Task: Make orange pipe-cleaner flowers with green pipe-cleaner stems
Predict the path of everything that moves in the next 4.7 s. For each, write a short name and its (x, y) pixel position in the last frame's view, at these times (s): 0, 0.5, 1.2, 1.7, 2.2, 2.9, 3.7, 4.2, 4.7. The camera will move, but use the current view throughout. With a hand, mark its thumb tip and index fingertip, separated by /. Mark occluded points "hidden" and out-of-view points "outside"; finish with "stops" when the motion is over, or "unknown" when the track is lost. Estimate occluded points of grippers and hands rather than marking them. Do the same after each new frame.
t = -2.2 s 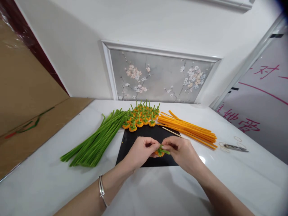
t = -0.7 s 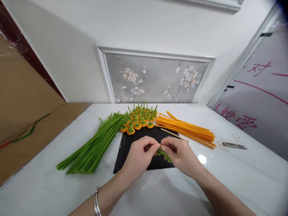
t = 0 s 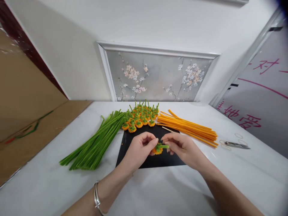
orange pipe-cleaner flower with green stem: (158, 149) (160, 143) (163, 149) (161, 150) (159, 149) (158, 153) (157, 147) (160, 143) (158, 142)
left hand: (161, 139)/(158, 143) (161, 140)/(158, 141) (160, 146)/(163, 148) (162, 146)/(163, 148) (161, 143)/(160, 146) (163, 143)/(159, 148) (160, 139)/(156, 142) (163, 145)/(160, 141) (160, 141)/(156, 133)
right hand: (166, 143)/(161, 142) (164, 142)/(163, 142) (166, 144)/(165, 149) (163, 142)/(164, 146) (165, 142)/(161, 144) (168, 147)/(160, 151) (163, 148)/(160, 144) (166, 142)/(165, 147) (167, 138)/(164, 136)

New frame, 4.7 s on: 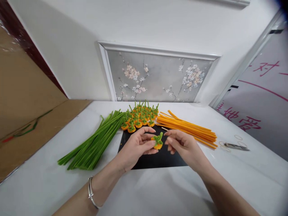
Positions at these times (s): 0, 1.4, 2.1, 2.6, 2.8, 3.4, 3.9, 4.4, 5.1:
orange pipe-cleaner flower with green stem: (158, 142) (160, 151) (158, 147) (158, 144) (156, 143) (158, 143) (160, 149) (160, 145) (157, 141)
left hand: (159, 142)/(155, 134) (161, 150)/(167, 150) (162, 151)/(170, 147) (160, 147)/(161, 137) (159, 146)/(162, 142) (160, 146)/(160, 139) (160, 151)/(163, 141) (163, 151)/(164, 143) (164, 148)/(155, 142)
right hand: (166, 139)/(164, 137) (164, 145)/(162, 150) (166, 144)/(161, 146) (166, 141)/(165, 142) (164, 145)/(162, 145) (165, 143)/(162, 142) (161, 142)/(165, 144) (168, 144)/(162, 143) (167, 147)/(161, 147)

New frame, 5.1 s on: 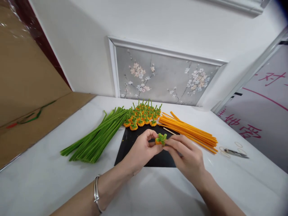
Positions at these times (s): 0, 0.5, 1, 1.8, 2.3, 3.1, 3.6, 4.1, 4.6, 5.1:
orange pipe-cleaner flower with green stem: (161, 140) (161, 139) (162, 140) (153, 123) (154, 125) (153, 124) (152, 125) stops
left hand: (167, 147)/(159, 140) (163, 138)/(159, 131) (162, 142)/(162, 141) (155, 125)/(152, 123) (153, 126)/(152, 123) (152, 124)/(152, 122) (153, 125)/(153, 122) (152, 123)/(151, 122) (149, 118)/(151, 119) (155, 127)/(153, 119)
right hand: (171, 146)/(165, 146) (170, 140)/(168, 143) (168, 142)/(164, 141) (158, 125)/(156, 128) (159, 122)/(157, 124) (157, 122)/(156, 123) (154, 126)/(153, 125) (155, 127)/(151, 123) (154, 124)/(153, 127) (154, 125)/(153, 126)

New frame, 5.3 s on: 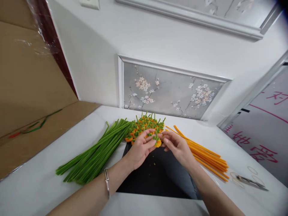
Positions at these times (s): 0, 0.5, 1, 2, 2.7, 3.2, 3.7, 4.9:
left hand: (157, 141)/(155, 132) (158, 138)/(158, 135) (160, 141)/(159, 134) (161, 145)/(161, 134) (160, 143)/(159, 136) (161, 146)/(160, 137) (163, 150)/(160, 131) (162, 145)/(160, 135)
right hand: (164, 141)/(160, 137) (163, 141)/(161, 137) (160, 144)/(159, 134) (162, 144)/(161, 136) (160, 145)/(159, 136) (160, 144)/(158, 138) (163, 145)/(162, 144) (166, 141)/(163, 143)

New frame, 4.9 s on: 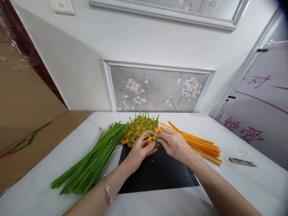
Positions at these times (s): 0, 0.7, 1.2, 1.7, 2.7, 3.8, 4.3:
orange pipe-cleaner flower with green stem: (152, 140) (154, 142) (154, 144) (154, 145) (152, 142) (153, 142) (153, 148)
left hand: (155, 143)/(154, 134) (156, 144)/(157, 139) (158, 146)/(159, 137) (159, 148)/(162, 141) (158, 144)/(158, 136) (157, 144)/(156, 140) (161, 148)/(160, 145)
right hand: (160, 138)/(157, 141) (161, 138)/(154, 132) (158, 142)/(160, 148) (159, 143)/(156, 145) (158, 141)/(153, 134) (159, 139)/(154, 135) (158, 143)/(156, 148)

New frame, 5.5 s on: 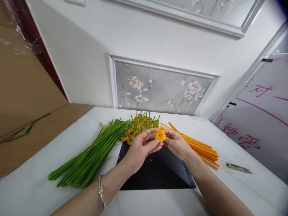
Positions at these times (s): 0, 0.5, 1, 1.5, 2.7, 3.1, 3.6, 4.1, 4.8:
orange pipe-cleaner flower with green stem: (160, 136) (157, 136) (155, 137) (155, 137) (154, 138) (154, 138) (155, 136) (155, 135) (151, 134)
left hand: (160, 140)/(159, 131) (158, 140)/(157, 132) (157, 143)/(157, 133) (156, 143)/(157, 134) (157, 143)/(157, 135) (157, 143)/(158, 136) (155, 142)/(156, 131) (156, 141)/(156, 131) (153, 138)/(150, 130)
right hand: (162, 138)/(161, 135) (161, 139)/(158, 133) (159, 137)/(160, 138) (159, 138)/(158, 136) (157, 140)/(157, 134) (158, 137)/(156, 132) (158, 134)/(156, 133) (162, 129)/(157, 135) (156, 137)/(156, 140)

